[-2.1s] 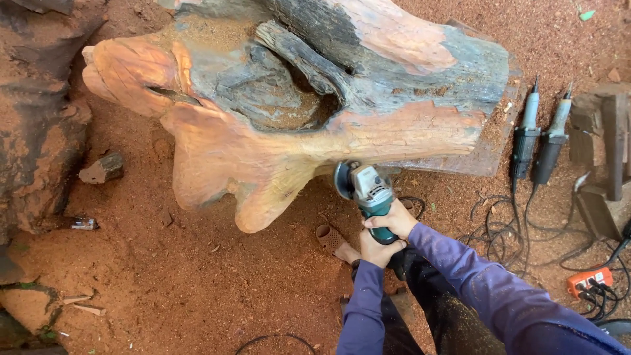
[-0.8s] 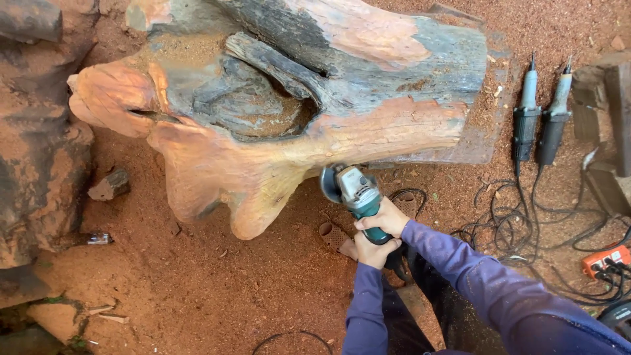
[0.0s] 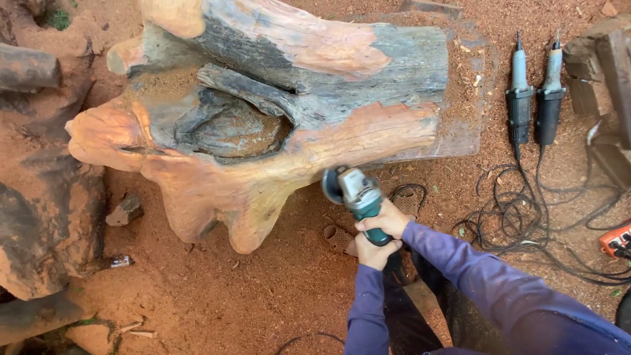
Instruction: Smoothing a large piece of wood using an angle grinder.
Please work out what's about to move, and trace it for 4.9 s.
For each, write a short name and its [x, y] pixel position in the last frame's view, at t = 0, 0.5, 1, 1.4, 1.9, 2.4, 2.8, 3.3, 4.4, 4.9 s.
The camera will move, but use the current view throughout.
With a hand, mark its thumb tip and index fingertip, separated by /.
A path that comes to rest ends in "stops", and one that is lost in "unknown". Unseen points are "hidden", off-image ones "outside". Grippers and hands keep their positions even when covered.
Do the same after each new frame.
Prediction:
teal angle grinder: [366, 204] [386, 194] [388, 184] [326, 198] [269, 213] [255, 240] [246, 261] [242, 256] [235, 252] [229, 252]
left hand: [404, 241]/[389, 229] [415, 238]/[401, 224] [410, 232]/[398, 216] [354, 240]/[344, 229] [301, 253]/[293, 243] [297, 269]/[288, 258] [279, 295]/[275, 283] [275, 287]/[275, 276] [269, 281]/[270, 269] [261, 284]/[259, 271]
right hand: [356, 229]/[357, 208] [370, 221]/[375, 201] [365, 206]/[373, 194] [302, 221]/[310, 209] [247, 241]/[255, 225] [232, 268]/[244, 252] [225, 284]/[242, 271] [222, 276]/[239, 265] [218, 275]/[240, 259] [215, 275]/[237, 256]

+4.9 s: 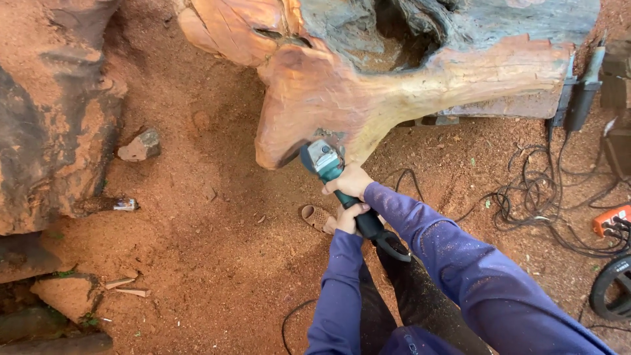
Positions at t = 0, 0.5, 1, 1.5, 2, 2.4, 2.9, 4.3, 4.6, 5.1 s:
teal angle grinder: [332, 172] [343, 174] [323, 198] [346, 172] [339, 188] [348, 180] [354, 182] [335, 196] [333, 193] [340, 182]
left hand: [373, 204]/[364, 194] [380, 209]/[371, 199] [366, 220]/[358, 211] [388, 203]/[381, 194] [381, 217]/[369, 206] [393, 211]/[381, 201] [393, 216]/[381, 206] [372, 230]/[365, 217] [372, 226]/[365, 214] [377, 220]/[369, 206]
right hand: [318, 193]/[333, 181] [327, 193]/[339, 185] [315, 220]/[328, 206] [334, 192]/[345, 182] [327, 209]/[336, 198] [338, 202]/[345, 188] [341, 203]/[349, 191] [328, 215]/[337, 204] [325, 211]/[335, 201] [332, 201]/[342, 190]

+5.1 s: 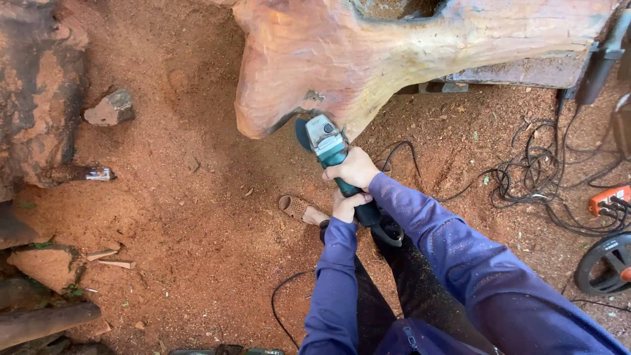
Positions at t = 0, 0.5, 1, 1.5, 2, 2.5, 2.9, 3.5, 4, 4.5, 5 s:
teal angle grinder: [333, 156] [320, 151] [320, 155] [342, 142] [325, 169] [337, 149] [342, 144] [348, 157] [333, 160] [357, 135] [352, 146]
left hand: [372, 198]/[364, 182] [361, 194]/[354, 179] [361, 195]/[354, 180] [374, 190]/[366, 175] [372, 207]/[361, 191] [379, 193]/[369, 177] [385, 189]/[374, 172] [383, 199]/[371, 185] [376, 199]/[364, 182] [390, 177]/[377, 162] [382, 188]/[367, 172]
right hand: [323, 177]/[334, 165] [311, 173]/[323, 161] [310, 176]/[322, 163] [321, 158]/[332, 150] [318, 190]/[327, 180] [326, 169]/[337, 159] [330, 163]/[342, 154] [330, 174]/[341, 165] [323, 182]/[334, 170] [345, 153]/[353, 143] [336, 164]/[345, 151]

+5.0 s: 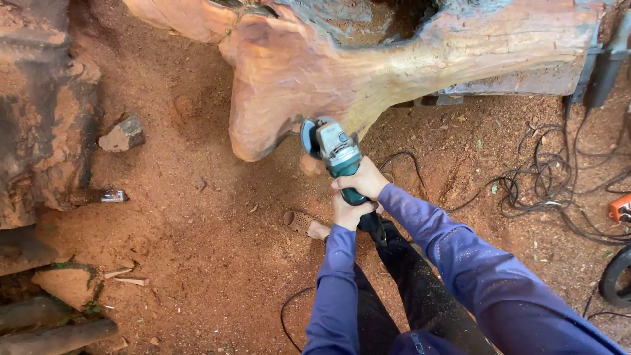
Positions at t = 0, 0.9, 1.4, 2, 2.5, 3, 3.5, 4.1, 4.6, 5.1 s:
teal angle grinder: [344, 166] [372, 142] [347, 179] [369, 142] [368, 136] [310, 152] [263, 156] [290, 157] [309, 142] [266, 141]
left hand: [377, 206]/[361, 190] [396, 186]/[387, 173] [381, 217]/[365, 202] [395, 187]/[383, 173] [385, 182]/[376, 172] [312, 197]/[303, 183] [269, 203]/[264, 185] [283, 202]/[277, 180] [294, 191]/[293, 170] [261, 192]/[259, 171]
right hand: [328, 185]/[336, 172] [350, 160]/[360, 143] [333, 200]/[341, 186] [349, 162]/[357, 143] [347, 154]/[355, 137] [283, 160]/[292, 147] [242, 171]/[256, 151] [262, 170]/[275, 152] [280, 151]/[293, 138] [244, 153]/[255, 145]

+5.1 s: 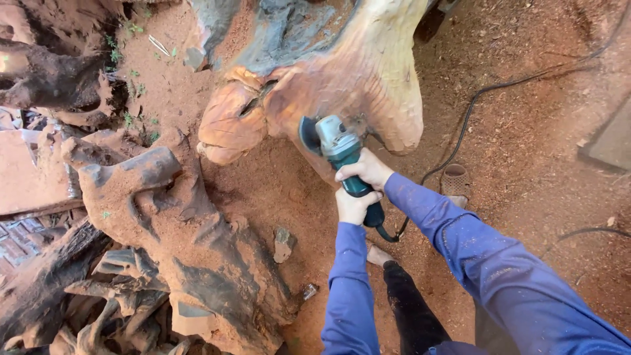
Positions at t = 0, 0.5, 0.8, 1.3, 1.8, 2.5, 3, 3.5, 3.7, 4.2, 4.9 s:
teal angle grinder: [344, 156] [366, 122] [346, 156] [367, 137] [347, 172] [368, 159] [370, 161] [368, 173] [370, 164] [376, 163] [375, 178]
left hand: [379, 197]/[364, 183] [400, 167]/[386, 154] [386, 193]/[370, 180] [395, 182]/[380, 168] [383, 204]/[368, 192] [396, 197]/[381, 185] [396, 200]/[381, 190] [395, 207]/[382, 199] [396, 201]/[382, 192] [399, 201]/[386, 193] [403, 213]/[392, 206]
right hand: [334, 176]/[337, 165] [349, 148]/[356, 131] [334, 179]/[339, 165] [352, 164]/[356, 148] [341, 190]/[340, 179] [362, 177]/[358, 167] [362, 180]/[359, 171] [362, 190]/[357, 180] [363, 182]/[359, 173] [367, 183]/[362, 171] [368, 198]/[365, 187]

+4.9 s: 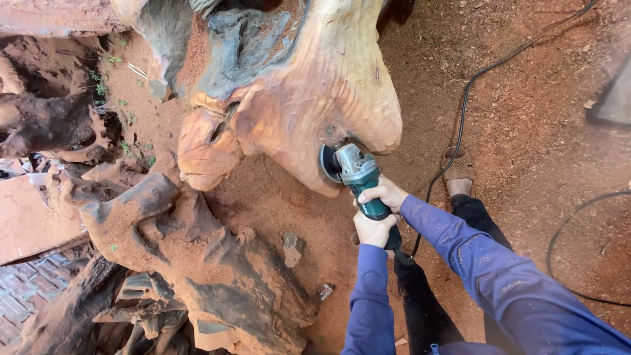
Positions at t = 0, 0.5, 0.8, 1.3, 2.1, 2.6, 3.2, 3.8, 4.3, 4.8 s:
teal angle grinder: [363, 181] [364, 176] [360, 176] [364, 177] [358, 167] [391, 157] [387, 208] [366, 176] [367, 177] [365, 168]
left hand: [396, 214]/[384, 207] [391, 214]/[379, 207] [390, 214]/[379, 207] [393, 217]/[379, 206] [391, 210]/[378, 199] [418, 210]/[406, 196] [431, 243]/[411, 230] [405, 203]/[388, 196] [411, 205]/[393, 199] [405, 195]/[387, 190]
right hand: [357, 204]/[353, 192] [354, 202]/[351, 185] [351, 199]/[348, 187] [352, 201]/[352, 185] [345, 188]/[347, 174] [376, 178]/[379, 164] [382, 241]/[374, 218] [360, 204]/[356, 186] [364, 205]/[359, 188] [362, 193]/[357, 183]

